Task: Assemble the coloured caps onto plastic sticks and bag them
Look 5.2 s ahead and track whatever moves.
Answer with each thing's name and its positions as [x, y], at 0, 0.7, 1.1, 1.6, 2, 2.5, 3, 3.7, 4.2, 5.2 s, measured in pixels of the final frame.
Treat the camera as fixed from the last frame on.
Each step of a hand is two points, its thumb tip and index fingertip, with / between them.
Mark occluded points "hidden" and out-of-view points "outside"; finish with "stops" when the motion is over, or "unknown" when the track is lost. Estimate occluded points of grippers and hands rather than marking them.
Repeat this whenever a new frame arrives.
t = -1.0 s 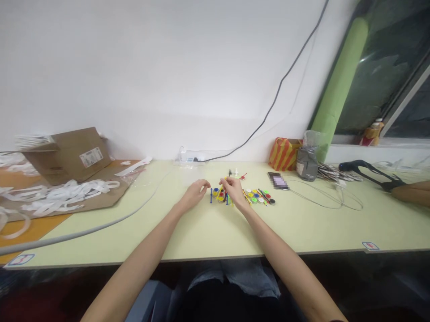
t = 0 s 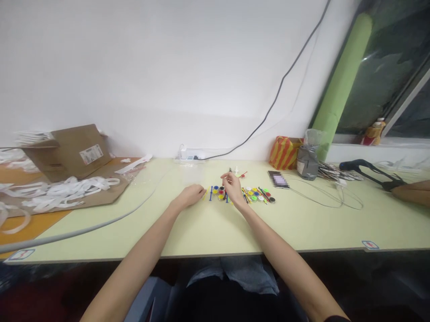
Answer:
green plastic stick: hidden hidden [232, 177] [232, 177] [216, 175] [219, 179] [217, 196] [213, 223] [204, 207] [199, 195]
green round cap: hidden hidden [232, 178] [232, 177] [214, 176] [218, 182] hidden hidden hidden hidden
left hand: [205, 191]/[199, 199] [204, 192]/[205, 193] [206, 193]/[205, 194] [203, 194]/[207, 191] [215, 182]/[215, 175] [218, 184]/[218, 185] [209, 179]/[209, 185] [209, 181]/[208, 186] [207, 179]/[201, 187] [197, 204]/[201, 205]
right hand: [225, 180]/[221, 178] [234, 171]/[229, 170] [244, 176]/[240, 174] [233, 176]/[231, 178] [218, 177]/[220, 178] [215, 184]/[219, 184] [219, 182]/[221, 182] [219, 220]/[216, 218] [209, 213]/[211, 217] [232, 216]/[227, 222]

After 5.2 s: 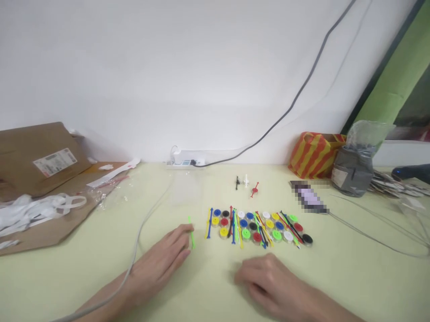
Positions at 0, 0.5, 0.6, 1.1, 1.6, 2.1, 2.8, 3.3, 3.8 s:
green plastic stick: [191, 233] [195, 223] [196, 225] [197, 227] [204, 224] stops
green round cap: hidden hidden hidden hidden hidden hidden [219, 219] [218, 232] [215, 232]
left hand: [187, 251]/[194, 248] [183, 240]/[194, 212] [186, 237]/[197, 212] [187, 229]/[196, 222] [194, 238]/[204, 224] [198, 242]/[205, 235] [225, 224]/[221, 218] [222, 238]/[223, 234] [215, 236]/[222, 232]

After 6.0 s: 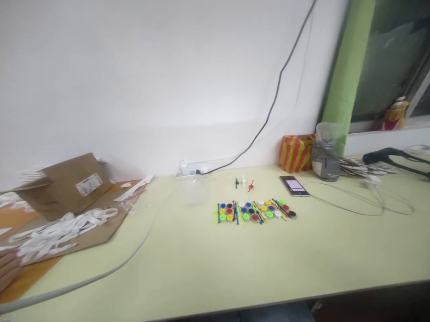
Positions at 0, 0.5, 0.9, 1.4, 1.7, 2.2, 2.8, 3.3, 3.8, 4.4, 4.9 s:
red plastic stick: [251, 186] [251, 186] [251, 186] [251, 182] [252, 178] [233, 203] [240, 197] [254, 190] [255, 189] [224, 199] [218, 209]
red round cap: [251, 187] [251, 187] [251, 187] [251, 182] [253, 180] [230, 203] [218, 199] [209, 196] [209, 198] [207, 205] [211, 203]

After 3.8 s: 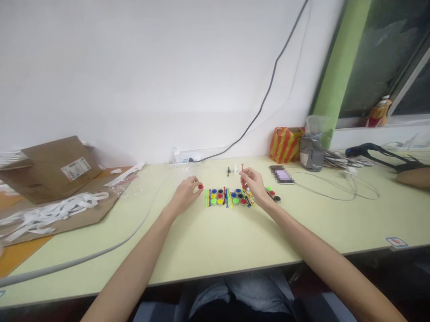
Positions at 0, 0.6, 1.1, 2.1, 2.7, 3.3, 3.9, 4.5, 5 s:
red plastic stick: [243, 175] [214, 185] [208, 195] [205, 200] stops
black plastic stick: [228, 171] [228, 171] [228, 171] [228, 171] [228, 171] [220, 169] [218, 180] [218, 184] [218, 184]
black round cap: [228, 171] [228, 171] [228, 171] [228, 171] [228, 171] [221, 168] [217, 182] [216, 185] [215, 189]
left hand: [201, 189]/[202, 189] [199, 193]/[198, 193] [200, 191]/[202, 189] [197, 189]/[200, 191] [203, 205]/[198, 211] [203, 196]/[201, 202] [219, 192]/[220, 184] [217, 190]/[219, 187] [218, 193]/[213, 196]
right hand: [240, 173]/[242, 177] [212, 180]/[214, 188] [208, 186]/[210, 194] [224, 175]/[222, 175] [234, 171]/[232, 170] [223, 169]/[223, 168] [221, 181]/[217, 179] [218, 187]/[215, 188] [217, 186]/[217, 191]

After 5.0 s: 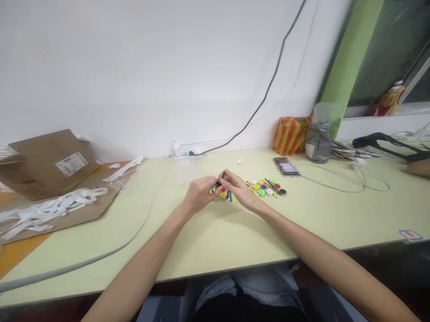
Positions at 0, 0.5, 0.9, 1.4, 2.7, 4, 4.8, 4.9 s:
black plastic stick: [222, 177] [223, 176] [223, 175] [223, 180] [211, 192] stops
black round cap: [219, 182] [217, 182] [217, 182] [197, 169] [198, 188] [202, 190] stops
left hand: [222, 186]/[216, 190] [221, 184]/[219, 186] [223, 183]/[222, 183] [201, 171]/[200, 170] [201, 190]/[202, 187] [200, 192]/[198, 194] stops
right hand: [222, 180]/[221, 185] [222, 176]/[224, 182] [220, 178]/[224, 182] [219, 179]/[222, 186] [243, 173]/[249, 182] [244, 172]/[250, 181] [245, 170]/[247, 179] [248, 166]/[243, 164]

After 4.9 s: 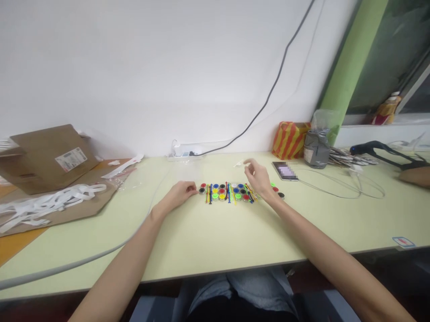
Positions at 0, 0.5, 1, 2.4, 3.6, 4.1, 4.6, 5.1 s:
white plastic stick: [239, 164] [239, 162] [210, 178] [208, 188] [206, 194] stops
white round cap: [239, 164] [239, 163] [208, 181] [191, 173] [196, 188] [200, 195] stops
left hand: [199, 191]/[196, 194] [195, 185]/[194, 190] [214, 185]/[211, 186] [197, 175]/[195, 173] [195, 192]/[199, 190] [199, 199]/[195, 197] [200, 196]/[197, 198] [191, 183]/[197, 185]
right hand: [248, 169]/[243, 166] [239, 167]/[238, 169] [209, 182]/[210, 186] [210, 180]/[214, 187] [244, 172]/[251, 186] [250, 169]/[255, 183] [250, 169]/[257, 182] [252, 177]/[255, 178]

